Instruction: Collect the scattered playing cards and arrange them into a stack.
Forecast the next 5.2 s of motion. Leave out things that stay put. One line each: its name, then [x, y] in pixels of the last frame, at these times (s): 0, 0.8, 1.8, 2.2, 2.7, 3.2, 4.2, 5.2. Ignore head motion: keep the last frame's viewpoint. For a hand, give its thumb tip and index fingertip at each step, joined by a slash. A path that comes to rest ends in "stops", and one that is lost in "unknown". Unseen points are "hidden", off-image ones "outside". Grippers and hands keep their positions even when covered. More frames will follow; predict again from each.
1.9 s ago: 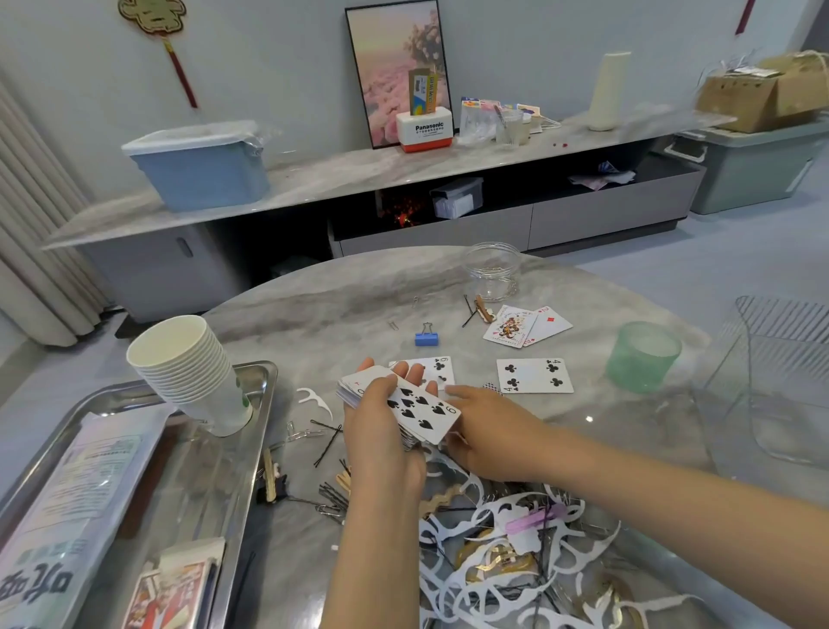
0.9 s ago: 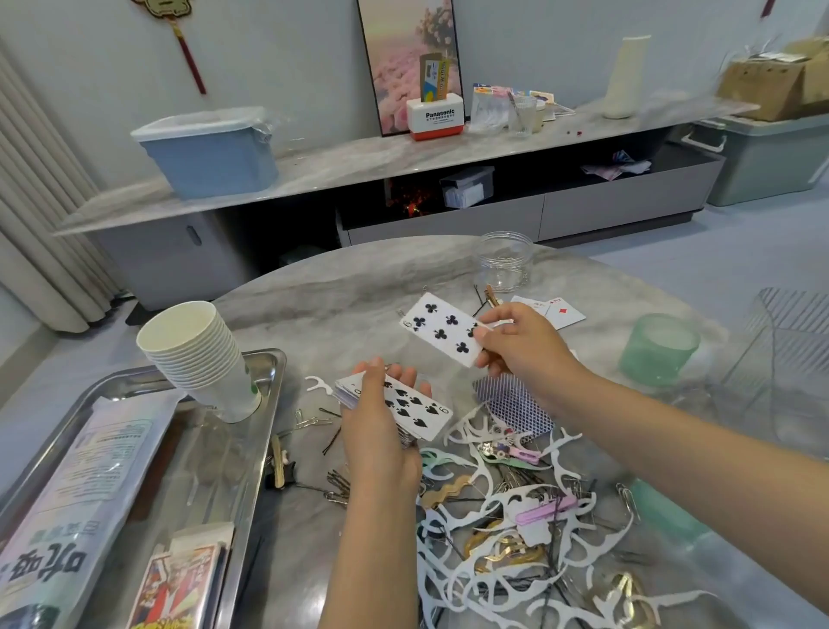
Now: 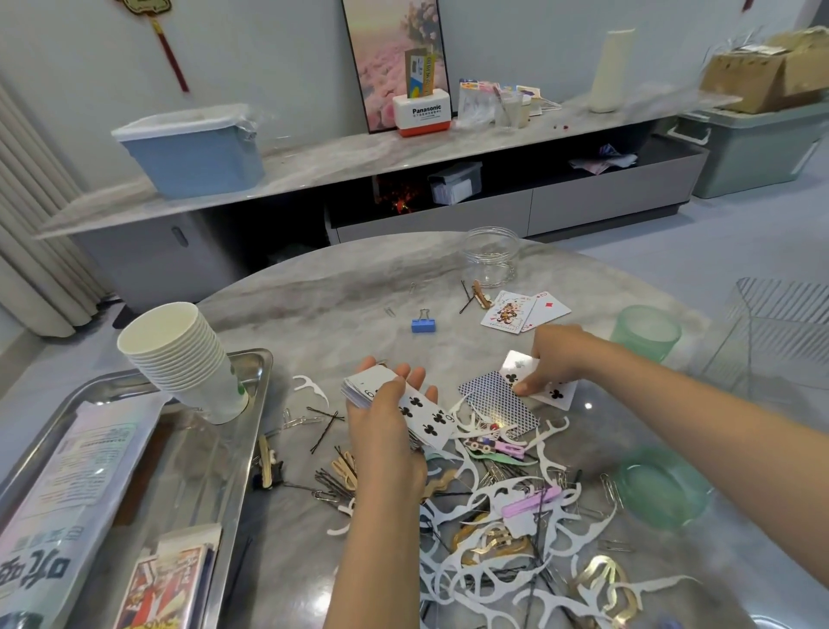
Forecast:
stack of playing cards: [400, 406] [371, 403] [396, 407] [401, 400] [398, 398] [402, 403] [402, 409] outside
four of clubs card: [536, 380] [380, 404] [405, 411] hidden hidden hidden hidden hidden
ace of spades card with patterned back: [497, 403] [492, 402] [384, 380] [405, 396] [401, 397] [405, 401] [409, 412] hidden
joker and ace of diamonds card pair: [523, 311] [523, 311] [523, 311] [517, 308] [489, 387] [498, 388] [503, 369] outside
left hand: [405, 383]/[380, 356] [367, 376]/[348, 354] [373, 346]/[400, 356] [402, 380]/[381, 358] [399, 378]/[378, 353] [403, 380]/[383, 355] [407, 386]/[388, 363] outside
right hand: [507, 389]/[546, 368] [489, 400]/[461, 357] [425, 379]/[413, 370] [508, 320]/[507, 303] [487, 378]/[501, 336] [488, 393]/[521, 355] [502, 378]/[519, 374] outside

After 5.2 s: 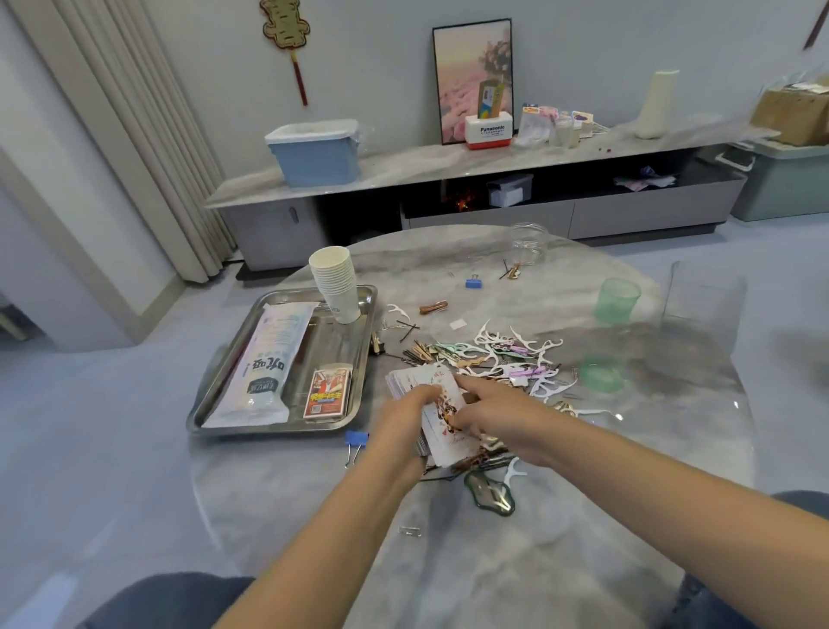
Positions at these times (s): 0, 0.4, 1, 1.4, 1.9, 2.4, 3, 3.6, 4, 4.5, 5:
stack of playing cards: [425, 412] [384, 435] [381, 472] [388, 460] [419, 412] [458, 380] [461, 378] [481, 394] [476, 381] [478, 334] [479, 337]
joker and ace of diamonds card pair: [444, 412] [383, 440] [396, 427] [404, 419] [414, 409] [453, 371] [455, 370] [463, 353] [468, 342] [474, 327] [476, 331]
red playing card box: [328, 392] [328, 392] [328, 392] [328, 392] [328, 392] [328, 392] [353, 343] [419, 359] [414, 349] [448, 371] [449, 381]
left hand: [439, 394]/[444, 383] [391, 450]/[377, 426] [389, 503]/[380, 464] [382, 476]/[378, 451] [417, 409]/[424, 397] [393, 364]/[383, 366] [358, 351]/[349, 333] [433, 367]/[420, 341] [435, 360]/[412, 319] [467, 395]/[460, 334] [468, 398]/[464, 341]
right hand: [447, 419]/[429, 384] [387, 464]/[383, 432] [395, 483]/[383, 456] [398, 470]/[390, 442] [406, 372]/[398, 369] [448, 350]/[455, 348] [447, 347]/[438, 332] [436, 357]/[424, 349] [430, 344]/[429, 340] [476, 290]/[469, 278] [476, 288]/[465, 293]

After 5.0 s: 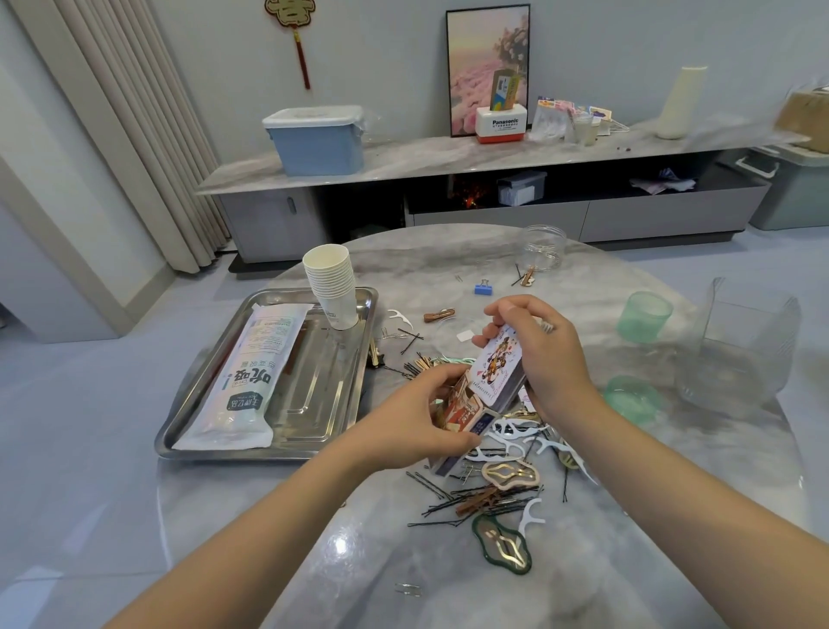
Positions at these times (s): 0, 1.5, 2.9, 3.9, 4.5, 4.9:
stack of playing cards: [499, 366] [468, 381] hidden hidden hidden hidden
red playing card box: [461, 416] [456, 418] [442, 380] [449, 382] [449, 391] [433, 386]
left hand: [484, 440]/[479, 366] [496, 413]/[481, 360] [463, 396]/[436, 325] [467, 408]/[435, 328] [477, 418]/[446, 337] [455, 407]/[432, 333]
right hand: [497, 306]/[484, 314] [459, 331]/[446, 342] [459, 364]/[438, 367] [462, 364]/[449, 366] [450, 377]/[449, 366] [435, 394]/[435, 366]

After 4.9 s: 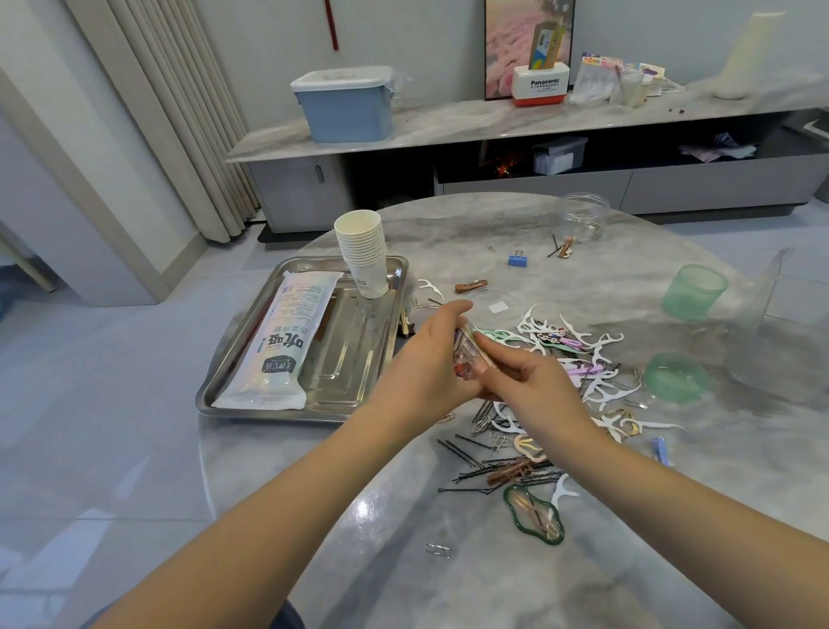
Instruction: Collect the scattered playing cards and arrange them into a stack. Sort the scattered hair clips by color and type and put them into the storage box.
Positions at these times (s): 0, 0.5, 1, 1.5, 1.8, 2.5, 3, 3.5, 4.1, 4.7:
red playing card box: [468, 354] [416, 347] [353, 312] [347, 301] [345, 300] [343, 277] [340, 287] stops
clear round lid with white label: [495, 309] [495, 309] [495, 309] [495, 309] [495, 309] [495, 309] [494, 307] [492, 306] [518, 256] [490, 280]
clear round plastic jar: [584, 217] [584, 217] [584, 217] [584, 217] [584, 217] [584, 217] [584, 217] [584, 217] [578, 216] [566, 231]
left hand: [491, 376]/[470, 299] [423, 365]/[419, 314] [364, 313]/[347, 306] [350, 306]/[339, 303] [349, 311]/[341, 308] [356, 287]/[352, 292] [443, 293]/[441, 299] [473, 278]/[483, 269] [504, 249]/[506, 239] [472, 270]/[476, 261]
right hand: [472, 362]/[471, 333] [431, 342]/[427, 328] [384, 302]/[376, 298] [379, 311]/[368, 302] [378, 313]/[368, 302] [401, 320]/[385, 298] [484, 304]/[495, 284] [518, 292]/[504, 277] [592, 232]/[589, 196] [574, 247]/[569, 251]

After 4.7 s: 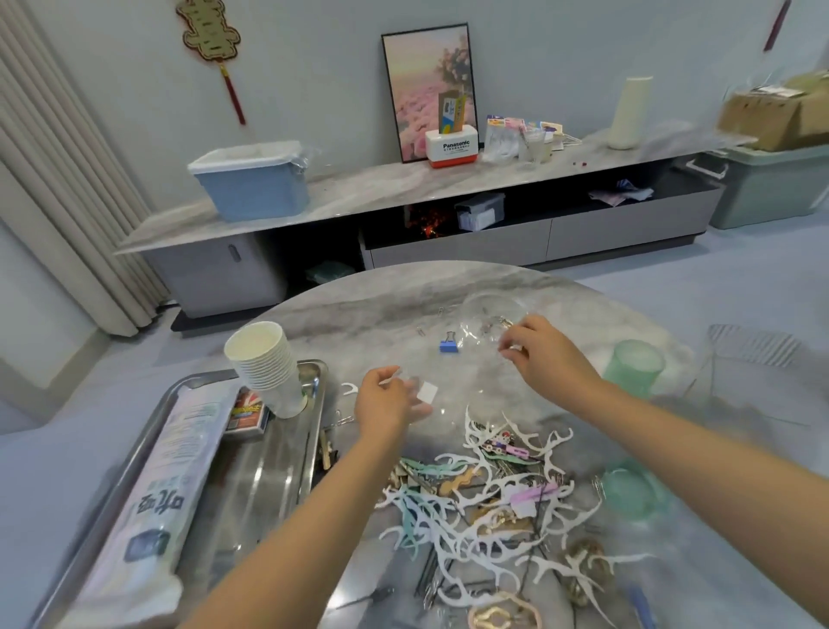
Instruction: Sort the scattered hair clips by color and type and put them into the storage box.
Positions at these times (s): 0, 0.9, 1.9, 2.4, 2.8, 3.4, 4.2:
clear round lid with white label: [416, 393] outside outside stops
clear round plastic jar: [492, 324] outside outside outside stops
clear divided storage box: hidden [773, 435] [773, 435] [773, 435] [782, 418] [746, 442] outside
left hand: [394, 383]/[398, 370] outside outside/[329, 626] [569, 520]/[580, 503] [665, 459]/[668, 446] [661, 469]/[676, 464] outside
right hand: [503, 344]/[499, 346] outside outside [641, 491]/[622, 439] [730, 444]/[745, 368] [763, 452]/[724, 446] outside

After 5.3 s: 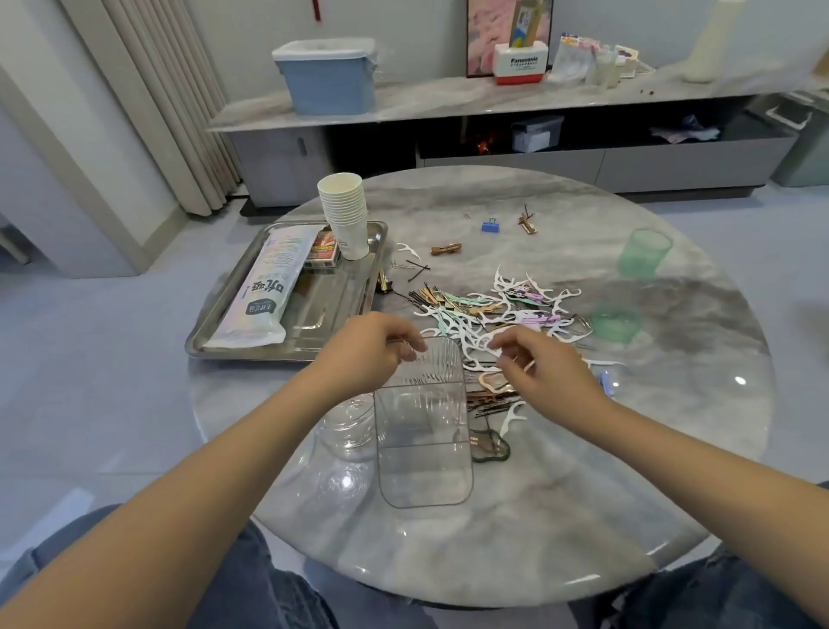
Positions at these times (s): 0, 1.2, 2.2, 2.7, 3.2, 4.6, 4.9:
clear divided storage box: [424, 423] [399, 465] [429, 415] [426, 384] [428, 368] [426, 354] [422, 339]
pile of hair clips and floss picks: [505, 322] [507, 327] [508, 306] [514, 310] [507, 310] [488, 308] [488, 308]
black binder clip: [385, 285] [385, 285] [385, 285] [385, 285] [385, 285] [416, 286] hidden
left hand: [398, 345]/[424, 350] [396, 367]/[417, 375] [397, 337]/[417, 336] [389, 311]/[414, 309] [391, 302]/[411, 299] [395, 281]/[409, 280] [388, 273]/[399, 269]
right hand: [494, 357]/[484, 349] [451, 395]/[420, 390] [395, 345]/[378, 314] [429, 322]/[409, 311] [394, 283]/[391, 253] [434, 305]/[431, 290] [441, 230]/[443, 233]

